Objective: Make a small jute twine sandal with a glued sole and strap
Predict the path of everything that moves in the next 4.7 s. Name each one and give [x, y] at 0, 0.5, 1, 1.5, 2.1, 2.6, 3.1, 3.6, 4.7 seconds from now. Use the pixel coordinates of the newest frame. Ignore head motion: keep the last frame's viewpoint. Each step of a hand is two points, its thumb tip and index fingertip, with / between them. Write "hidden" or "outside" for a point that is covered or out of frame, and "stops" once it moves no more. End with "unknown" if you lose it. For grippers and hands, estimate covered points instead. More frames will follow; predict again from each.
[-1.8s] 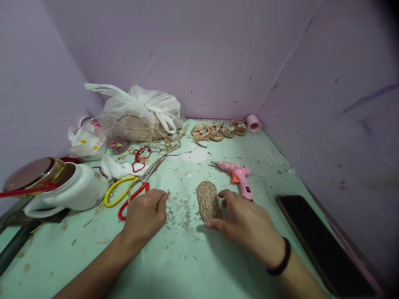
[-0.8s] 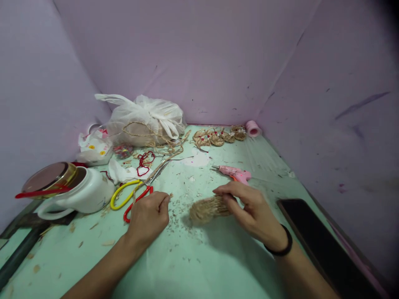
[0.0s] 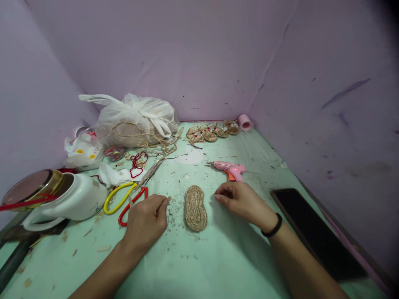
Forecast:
long jute twine strand: [130, 199] [143, 207] [145, 203] [153, 208] [141, 192] [136, 198] [137, 199] [135, 198] [138, 202]
left hand: [165, 201]/[166, 207] [185, 213]/[186, 219] [183, 214]/[185, 219] [190, 235]/[197, 238] [171, 199]/[172, 205] [172, 193]/[175, 198] [173, 193]/[175, 198] [173, 194]/[176, 200] [180, 197]/[183, 202]
right hand: [218, 196]/[216, 199] [204, 209]/[207, 214] [220, 205]/[221, 208] [207, 237]/[207, 237] [222, 182]/[226, 190] [225, 174]/[220, 175] [206, 241]/[193, 190] [199, 245]/[190, 190] [220, 188]/[217, 191]

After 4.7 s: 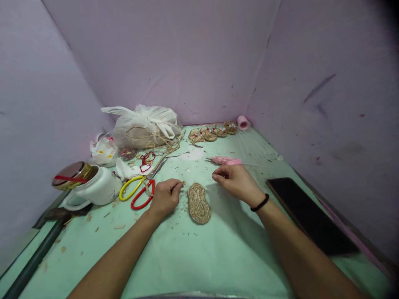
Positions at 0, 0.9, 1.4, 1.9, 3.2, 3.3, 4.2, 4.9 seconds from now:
coiled jute sandal sole: [198, 203] [198, 203] [197, 202] [196, 192] stops
long jute twine strand: [147, 188] [156, 188] [154, 187] [146, 183] [157, 182] [160, 181] [160, 181] [163, 179]
left hand: [181, 184]/[184, 189] [191, 185]/[194, 189] [189, 183]/[192, 185] [174, 185]/[174, 193] [190, 184]/[193, 194] [194, 182]/[197, 191] [197, 183]/[202, 187] [199, 179]/[204, 182]
right hand: [215, 176]/[213, 179] [218, 226]/[221, 218] [203, 231]/[215, 216] [214, 199]/[221, 207] [205, 192]/[204, 196] [206, 192]/[204, 196] [206, 192]/[205, 195] [203, 180]/[201, 183]

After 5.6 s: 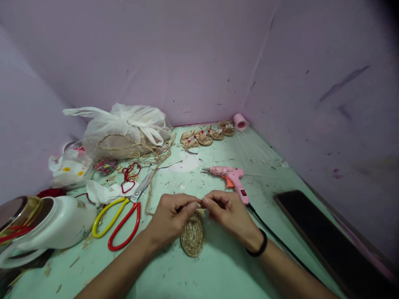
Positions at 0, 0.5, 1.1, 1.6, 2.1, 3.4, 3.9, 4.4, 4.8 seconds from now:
long jute twine strand: [148, 207] [149, 205] [152, 177] [147, 207] [150, 207] [139, 190] [143, 191] [146, 206] [147, 189]
left hand: [197, 205]/[204, 207] [198, 206]/[201, 213] [187, 195]/[189, 196] [195, 204]/[194, 214] [201, 212]/[199, 222] [179, 189]/[173, 201] [181, 193]/[182, 205] [193, 206]/[197, 199] [178, 209]/[181, 211]
right hand: [202, 199]/[202, 210] [204, 207]/[200, 210] [223, 187]/[226, 200] [202, 206]/[201, 214] [207, 214]/[208, 221] [215, 194]/[220, 202] [213, 196]/[208, 195] [197, 210]/[187, 210] [203, 206]/[201, 209]

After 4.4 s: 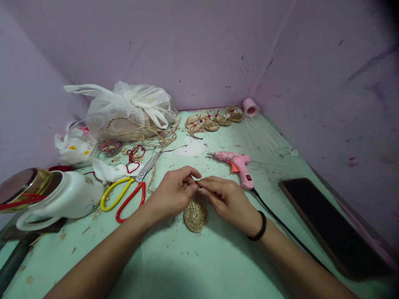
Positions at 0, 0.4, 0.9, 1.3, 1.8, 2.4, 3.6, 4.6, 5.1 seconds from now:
long jute twine strand: [151, 184] [152, 169] [153, 178] [156, 177] [157, 175] [157, 176] stops
left hand: [197, 186]/[201, 181] [182, 189]/[185, 191] [176, 191]/[180, 194] [179, 193]/[184, 196] [181, 193]/[184, 195] [182, 196]/[185, 197] [183, 198]/[184, 197] stops
right hand: [202, 191]/[191, 190] [207, 188]/[205, 190] [209, 191]/[204, 191] [209, 193]/[205, 193] [208, 194]/[202, 195] [208, 194]/[203, 196] [209, 196]/[205, 197] [208, 203]/[203, 205] [208, 203]/[203, 206]

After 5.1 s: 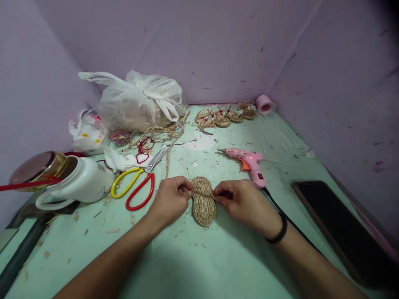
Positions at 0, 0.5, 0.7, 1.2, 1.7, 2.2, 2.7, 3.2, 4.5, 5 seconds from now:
long jute twine strand: [167, 169] [169, 170] [169, 170] [169, 172] [170, 172] [169, 172] [170, 171] [168, 163] [164, 179] [168, 177]
left hand: [191, 193]/[194, 192] [192, 195]/[194, 195] [193, 196]/[195, 196] [192, 197]/[195, 200] [191, 199]/[194, 202] [192, 200]/[195, 202] [194, 199]/[195, 201] [187, 188]/[187, 189] [193, 220]/[196, 228] unknown
right hand: [217, 198]/[212, 200] [216, 195]/[210, 197] [215, 195]/[209, 197] [214, 196]/[210, 196] [215, 197]/[210, 196] [214, 197]/[210, 195] [221, 190]/[218, 192] [216, 189]/[215, 189] [211, 225]/[212, 218] [201, 218]/[199, 221]

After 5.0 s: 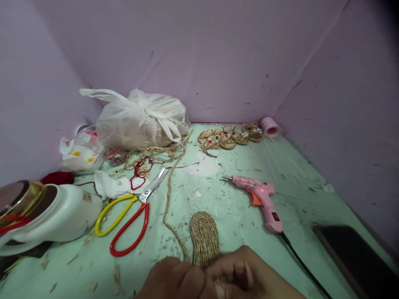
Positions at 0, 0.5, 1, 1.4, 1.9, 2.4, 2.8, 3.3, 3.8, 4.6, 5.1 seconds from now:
long jute twine strand: [166, 218] [166, 218] [173, 224] [173, 216] [175, 193] [173, 197] [173, 196] [173, 195] [174, 195] [174, 199] [174, 187]
right hand: [208, 298]/[203, 293] [211, 293]/outside [214, 281]/outside [292, 202]/[319, 240] [227, 222]/[219, 220] [217, 223]/[215, 235] [222, 231]/[219, 236] [219, 226]/[216, 224] [218, 219]/[232, 251] [225, 248]/[212, 250] [222, 237]/[218, 250]

